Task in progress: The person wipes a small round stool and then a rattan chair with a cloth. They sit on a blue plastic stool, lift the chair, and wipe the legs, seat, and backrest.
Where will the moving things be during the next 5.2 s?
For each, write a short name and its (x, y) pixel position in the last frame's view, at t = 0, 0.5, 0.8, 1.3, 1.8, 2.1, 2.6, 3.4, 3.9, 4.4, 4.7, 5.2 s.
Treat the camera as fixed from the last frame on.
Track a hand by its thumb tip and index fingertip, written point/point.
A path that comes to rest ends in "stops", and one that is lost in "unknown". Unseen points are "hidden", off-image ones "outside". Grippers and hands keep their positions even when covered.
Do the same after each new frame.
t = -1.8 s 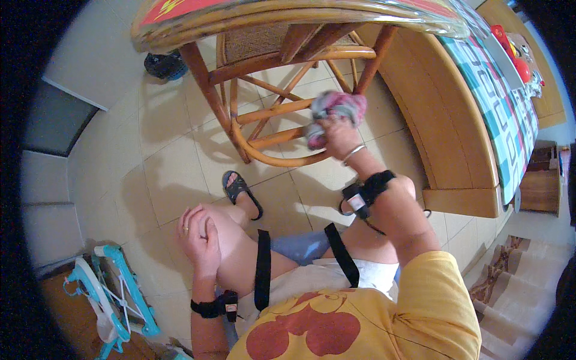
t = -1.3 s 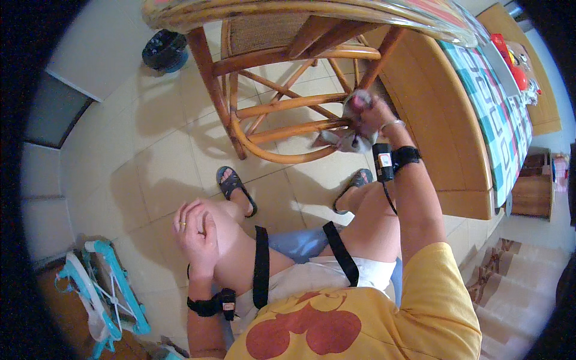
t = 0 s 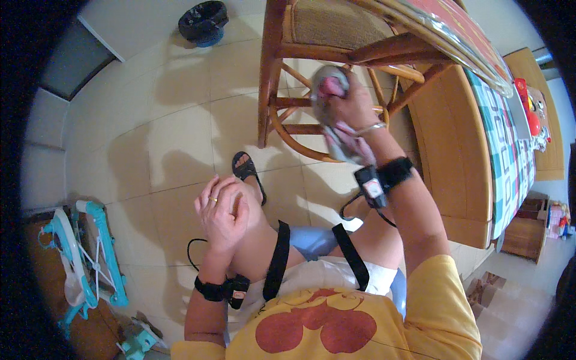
grey and pink striped cloth: (335, 108) (310, 121) (290, 106) (280, 103) (375, 106) (480, 132) (460, 119) (459, 92) (511, 150) (479, 82) (473, 85) (494, 68)
rattan high chair with red tray: (342, 52) (342, 52) (342, 52) (342, 52) (342, 52) (342, 52) (346, 51) (346, 50) (357, 51) (386, 48) (386, 50) (445, 68)
left hand: (240, 200)/(237, 186) (240, 200)/(237, 185) (238, 200)/(235, 187) (236, 202)/(233, 187) (234, 201)/(231, 189) (209, 144)/(204, 125) (251, 12)/(253, 12) (393, 120)/(383, 73) outside outside outside unknown
right hand: (321, 93)/(335, 80) (287, 150)/(276, 139) (282, 124)/(287, 96) (272, 123)/(273, 101) (410, 95)/(404, 89) (495, 140)/(497, 126) (476, 119)/(502, 91) (495, 60)/(499, 53) (533, 135)/(541, 123) (499, 81)/(517, 71) (502, 67)/(513, 65) (490, 83)/(504, 59)

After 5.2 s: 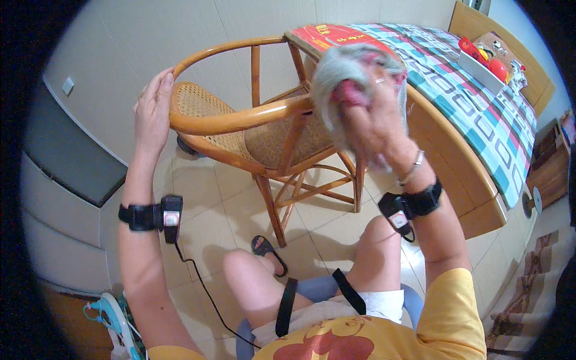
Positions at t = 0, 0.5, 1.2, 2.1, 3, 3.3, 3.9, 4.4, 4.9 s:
grey and pink striped cloth: (347, 85) (256, 127) (250, 124) (337, 193) (360, 145) (351, 122) (350, 137) (365, 142) (364, 167)
rattan high chair with red tray: (275, 139) (319, 132) (320, 128) (281, 139) (299, 137) stops
left hand: (171, 75)/(176, 72) (164, 78)/(175, 98) (169, 81)/(175, 97) (166, 84)/(174, 97) (157, 92)/(164, 101) (151, 93)/(160, 100) (148, 93)/(159, 98) (152, 96)/(161, 98) (154, 92)/(163, 97)
right hand: (350, 100)/(352, 67) (201, 149)/(198, 119) (207, 149)/(196, 125) (335, 192)/(341, 174) (351, 152)/(367, 127) (346, 132)/(367, 102) (348, 141)/(369, 115) (362, 129)/(360, 104) (359, 170)/(364, 149)

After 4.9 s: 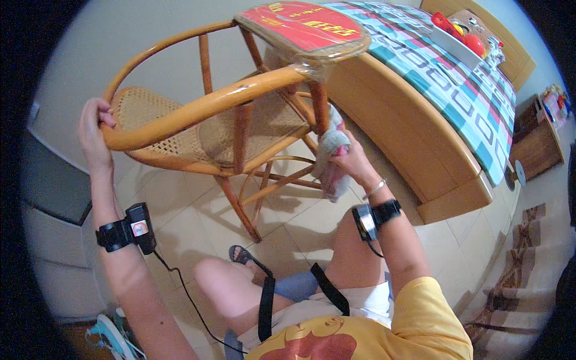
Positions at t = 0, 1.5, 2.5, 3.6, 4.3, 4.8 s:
grey and pink striped cloth: (331, 153) (250, 172) (272, 169) (271, 161) (232, 204) (228, 188)
rattan high chair with red tray: (248, 130) (224, 134) (232, 137) (230, 134) (208, 140) (198, 145)
left hand: (95, 106)/(105, 108) (102, 99)/(112, 104) (99, 101)/(109, 105) (98, 100)/(110, 97) (94, 100)/(111, 107) (93, 99)/(111, 108)
right hand: (327, 156)/(330, 133) (248, 195)/(241, 168) (284, 175)/(279, 141) (266, 188)/(264, 155) (239, 208)/(234, 179) (229, 194)/(226, 161)

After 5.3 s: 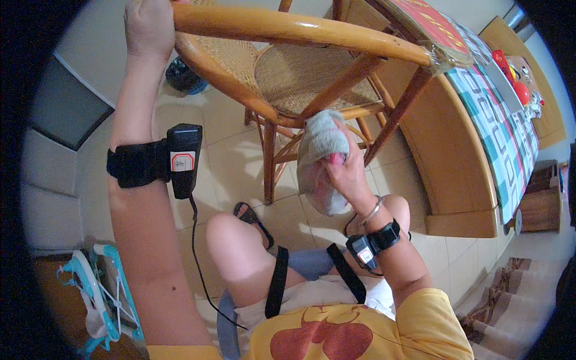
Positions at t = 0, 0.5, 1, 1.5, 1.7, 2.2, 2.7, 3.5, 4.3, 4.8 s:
grey and pink striped cloth: (322, 153) (300, 166) (327, 144) (340, 161) (338, 161) (340, 163) (287, 170) (342, 158) (286, 154) (257, 166)
rattan high chair with red tray: (304, 79) (316, 83) (315, 83) (313, 85) (313, 84) (314, 86) (316, 87) (311, 89) (304, 88) (305, 88)
right hand: (323, 155)/(328, 126) (303, 180)/(308, 146) (321, 159)/(339, 127) (350, 155)/(368, 139) (342, 163)/(356, 148) (339, 159)/(356, 142) (286, 191)/(285, 162) (331, 170)/(342, 144) (291, 167)/(285, 145) (264, 171)/(259, 144)

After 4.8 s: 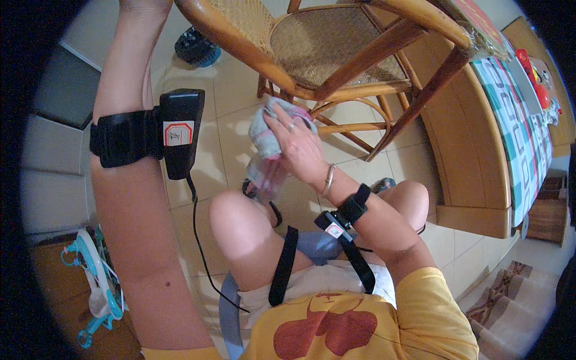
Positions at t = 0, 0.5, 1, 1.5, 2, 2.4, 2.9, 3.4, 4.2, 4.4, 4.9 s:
grey and pink striped cloth: (270, 139) (291, 134) (288, 152) (356, 120) (356, 122) (294, 142) (356, 101) (397, 61) (450, 67) (431, 98) (354, 98)
rattan high chair with red tray: (334, 54) (337, 53) (339, 53) (363, 61) (366, 61) (352, 52) (336, 29) (334, 42) (357, 51) (402, 41) (400, 32)
right hand: (277, 145)/(273, 117) (292, 142)/(297, 105) (283, 175)/(286, 142) (352, 133)/(376, 104) (346, 136)/(366, 110) (296, 153)/(305, 115) (350, 122)/(391, 63) (401, 61)/(435, 10) (460, 63)/(464, 39) (423, 100)/(441, 52) (351, 113)/(378, 67)

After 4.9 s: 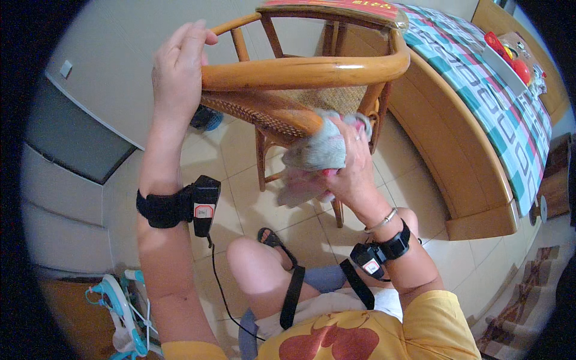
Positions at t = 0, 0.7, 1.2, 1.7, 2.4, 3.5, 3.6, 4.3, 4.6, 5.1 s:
grey and pink striped cloth: (317, 153) (265, 128) (283, 162) (214, 208) (230, 88) (206, 125) (208, 129) (197, 130) (219, 137) (242, 154)
rattan high chair with red tray: (315, 103) (305, 83) (295, 87) (295, 87) (317, 103) (290, 100) (291, 102) (296, 105) stops
left hand: (199, 24)/(210, 43) (203, 23)/(210, 43) (202, 63)/(191, 47) (180, 173)/(198, 150) (225, 55)/(187, 43) (179, 88)/(198, 80) (182, 93)/(200, 84) (216, 131)/(202, 115) (272, 147)/(238, 105) (262, 159)/(248, 127)
right hand: (319, 164)/(329, 123) (278, 131)/(271, 97) (286, 187)/(269, 136) (236, 240)/(221, 161) (354, 28)/(360, 58) (367, 34)/(373, 61) (367, 33)/(374, 61) (365, 31)/(371, 56) stops

